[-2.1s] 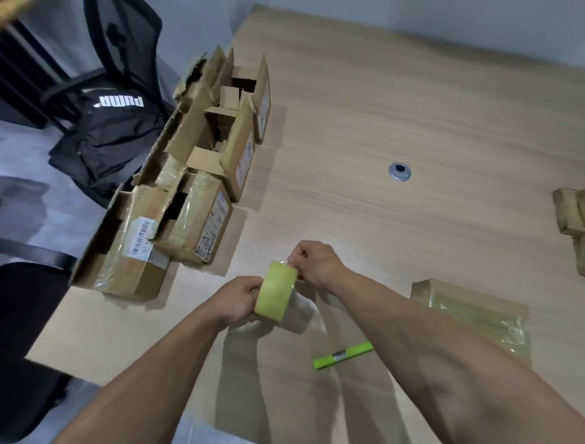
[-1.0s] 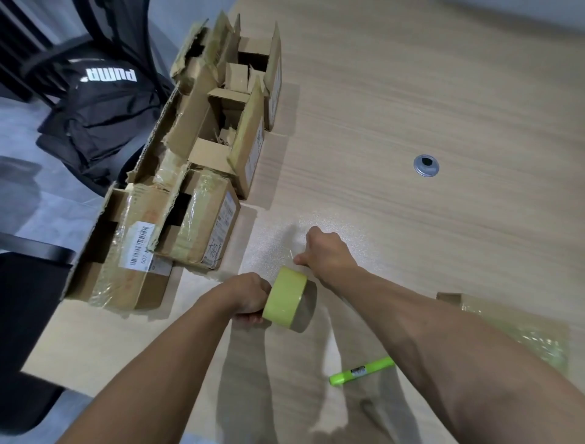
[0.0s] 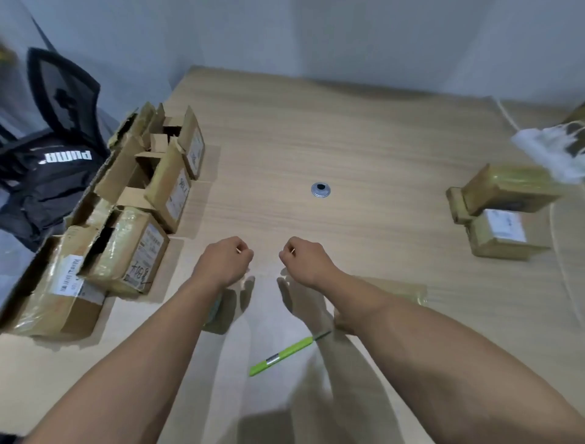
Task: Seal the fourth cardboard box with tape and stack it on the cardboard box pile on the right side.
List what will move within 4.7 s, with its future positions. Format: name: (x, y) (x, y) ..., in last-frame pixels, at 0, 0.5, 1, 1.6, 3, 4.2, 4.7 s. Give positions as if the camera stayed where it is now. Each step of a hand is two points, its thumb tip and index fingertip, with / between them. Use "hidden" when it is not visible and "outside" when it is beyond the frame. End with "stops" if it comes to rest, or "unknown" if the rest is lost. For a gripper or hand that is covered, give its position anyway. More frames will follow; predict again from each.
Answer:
flat taped cardboard box: (388, 295) (373, 307) (376, 302) (372, 303) (374, 303) (372, 304) (386, 281)
left hand: (248, 248)/(248, 251) (342, 285)/(346, 284) (370, 288)/(345, 280) (344, 290)/(335, 275) (357, 291)/(343, 279) (333, 293)/(340, 279) (329, 285)/(331, 276)
right hand: (285, 250)/(287, 257) (415, 278)/(409, 271) (392, 288)/(421, 277) (406, 292)/(418, 278) (396, 291)/(420, 279) (428, 293)/(406, 297) (414, 254)/(412, 237)

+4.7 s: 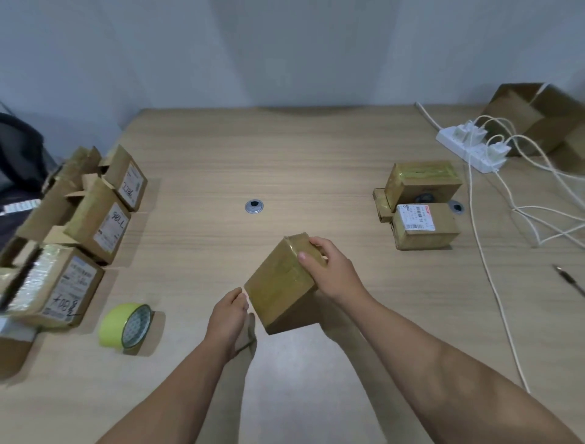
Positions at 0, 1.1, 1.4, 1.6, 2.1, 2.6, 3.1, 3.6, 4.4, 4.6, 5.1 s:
flat taped cardboard box: (285, 282) (277, 293) (276, 294) (277, 295) (275, 292) (276, 294) (276, 294) (274, 294) (271, 284) (275, 282) (279, 290)
left hand: (241, 293)/(248, 285) (264, 267)/(263, 279) (248, 269)/(257, 279) (262, 262)/(264, 282) (253, 261)/(259, 273) (263, 262)/(262, 271) (248, 264)/(257, 275) (262, 273)/(261, 269) (231, 266)/(240, 253) (232, 264)/(243, 252) (233, 271)/(236, 272)
right hand: (300, 252)/(306, 238) (285, 266)/(294, 259) (293, 265)/(292, 263) (284, 259)/(292, 262) (291, 257)/(292, 262) (280, 261)/(291, 264) (294, 259)/(292, 266) (282, 269)/(298, 250) (310, 253)/(298, 263) (322, 268)/(316, 284) (319, 281)/(315, 279)

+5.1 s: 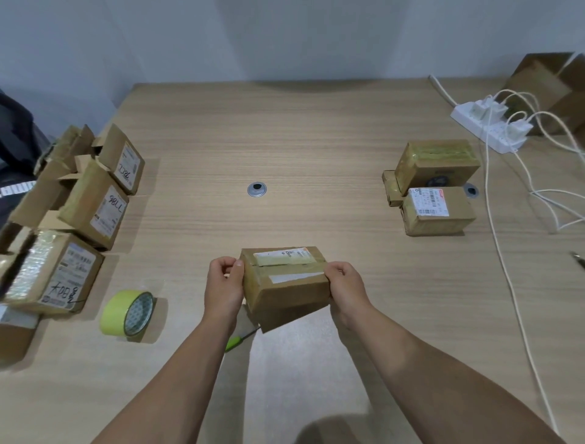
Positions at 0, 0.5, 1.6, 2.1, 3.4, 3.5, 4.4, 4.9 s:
flat taped cardboard box: (284, 278) (290, 277) (287, 281) (286, 281) (288, 282) (287, 282) (288, 282) (290, 261)
left hand: (236, 260)/(239, 260) (247, 260)/(261, 267) (252, 274)/(250, 268) (272, 264)/(256, 270) (251, 261)/(250, 278) (246, 263)/(251, 279) (254, 282)/(257, 268) (251, 273)/(263, 260)
right hand: (325, 270)/(321, 267) (314, 265)/(319, 264) (315, 268)/(320, 273) (296, 264)/(323, 264) (317, 262)/(321, 268) (323, 263)/(321, 269) (329, 276)/(321, 266) (328, 241)/(305, 249)

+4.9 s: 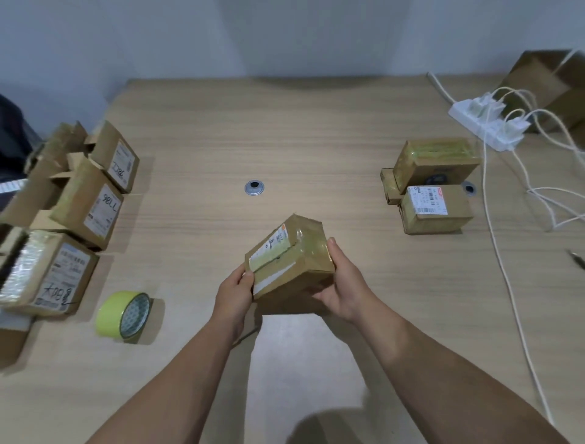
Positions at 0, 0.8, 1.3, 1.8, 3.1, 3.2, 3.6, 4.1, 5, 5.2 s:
flat taped cardboard box: (289, 261) (273, 268) (265, 269) (269, 270) (258, 288) (256, 288) (269, 284) (368, 267) (437, 198) (436, 194)
left hand: (249, 273)/(261, 260) (256, 250)/(265, 257) (242, 251)/(245, 278) (245, 243)/(247, 276) (193, 282)/(222, 282) (193, 281)/(222, 284) (205, 278)/(232, 279) (327, 252)/(354, 259) (415, 177)/(430, 184) (416, 177)/(433, 184)
right hand: (327, 241)/(304, 248) (275, 246)/(279, 246) (281, 247)/(275, 260) (285, 242)/(285, 259) (301, 278)/(289, 292) (299, 277)/(282, 288) (313, 274)/(295, 288) (433, 260)/(412, 272) (512, 189)/(497, 186) (509, 184)/(500, 180)

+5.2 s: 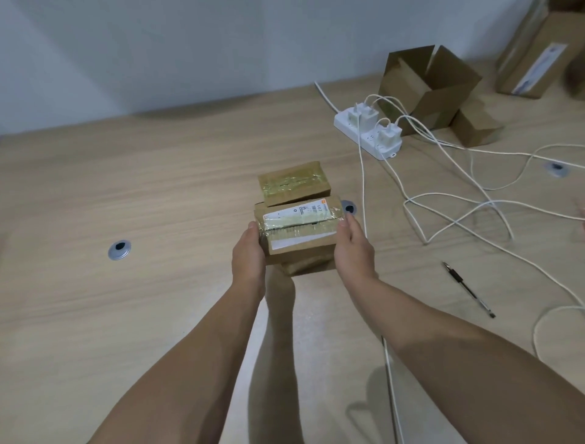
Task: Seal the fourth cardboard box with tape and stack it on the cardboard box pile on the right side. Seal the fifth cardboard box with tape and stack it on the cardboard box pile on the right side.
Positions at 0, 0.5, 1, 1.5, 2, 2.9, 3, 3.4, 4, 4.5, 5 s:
left hand: (254, 226)/(274, 230) (251, 238)/(250, 245) (204, 325)/(210, 320) (57, 432)/(85, 417) outside outside outside outside outside outside outside
right hand: (346, 219)/(348, 210) (362, 234)/(360, 229) (287, 313)/(284, 322) (155, 387)/(164, 394) outside outside outside outside outside outside outside

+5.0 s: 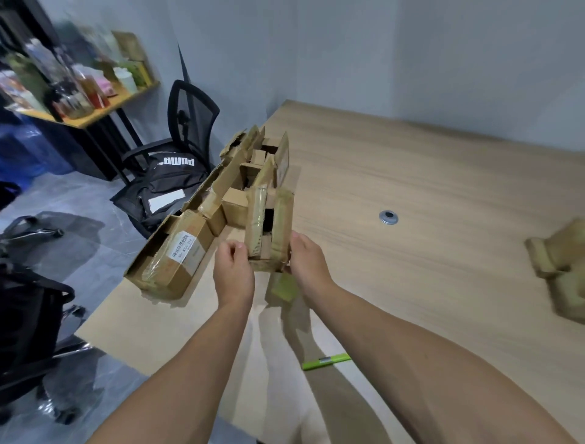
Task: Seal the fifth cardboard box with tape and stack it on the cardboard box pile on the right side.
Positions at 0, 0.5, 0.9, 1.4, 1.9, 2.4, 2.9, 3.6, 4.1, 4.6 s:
small cardboard box with loose flaps: (270, 229) (326, 222) (385, 265) (396, 294) (398, 290) (420, 297) stops
left hand: (238, 245)/(246, 252) (302, 236)/(307, 240) (366, 269)/(372, 268) (375, 293)/(385, 298) (370, 291)/(378, 298) (387, 269)/(405, 275) (379, 269)/(381, 271) (294, 255)/(297, 252) (273, 247)/(275, 262) (282, 264)/(281, 273)
right hand: (291, 236)/(276, 247) (353, 232)/(333, 234) (416, 277)/(399, 287) (439, 295)/(423, 303) (443, 262)/(424, 268) (471, 310)/(460, 311) (480, 323)/(468, 327) (346, 311)/(350, 319) (312, 292)/(319, 290) (298, 276)/(292, 280)

